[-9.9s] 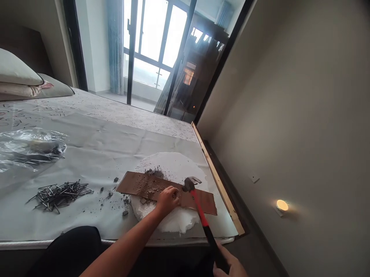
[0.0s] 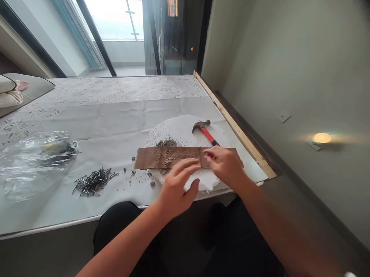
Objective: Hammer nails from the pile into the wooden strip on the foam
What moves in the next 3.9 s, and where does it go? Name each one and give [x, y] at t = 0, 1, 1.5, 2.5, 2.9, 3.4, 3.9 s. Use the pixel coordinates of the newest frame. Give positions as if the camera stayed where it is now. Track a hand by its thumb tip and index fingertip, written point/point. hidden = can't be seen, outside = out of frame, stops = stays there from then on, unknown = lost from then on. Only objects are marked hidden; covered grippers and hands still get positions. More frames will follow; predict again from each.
left hand: [196, 180]/[202, 172] [192, 182]/[198, 170] [191, 182]/[197, 170] [182, 170]/[184, 163] [182, 171]/[184, 164] [182, 172]/[184, 164] [181, 173]/[183, 167]
right hand: [202, 157]/[201, 155] [195, 165]/[197, 166] [195, 164]/[198, 162] [193, 163]/[195, 164] [194, 163]/[194, 165] [191, 163]/[193, 161] [182, 163]/[181, 164]

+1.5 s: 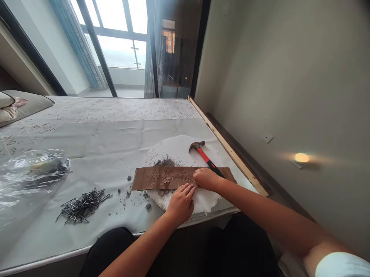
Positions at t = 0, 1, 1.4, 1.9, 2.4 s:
left hand: [192, 203]/[198, 190] [184, 190]/[184, 183] [183, 191]/[184, 184] [183, 192]/[184, 184] [182, 194]/[184, 187]
right hand: [195, 183]/[197, 182] [193, 182]/[195, 183] [194, 183]/[193, 185] [192, 183]/[193, 180] [184, 182]/[183, 184]

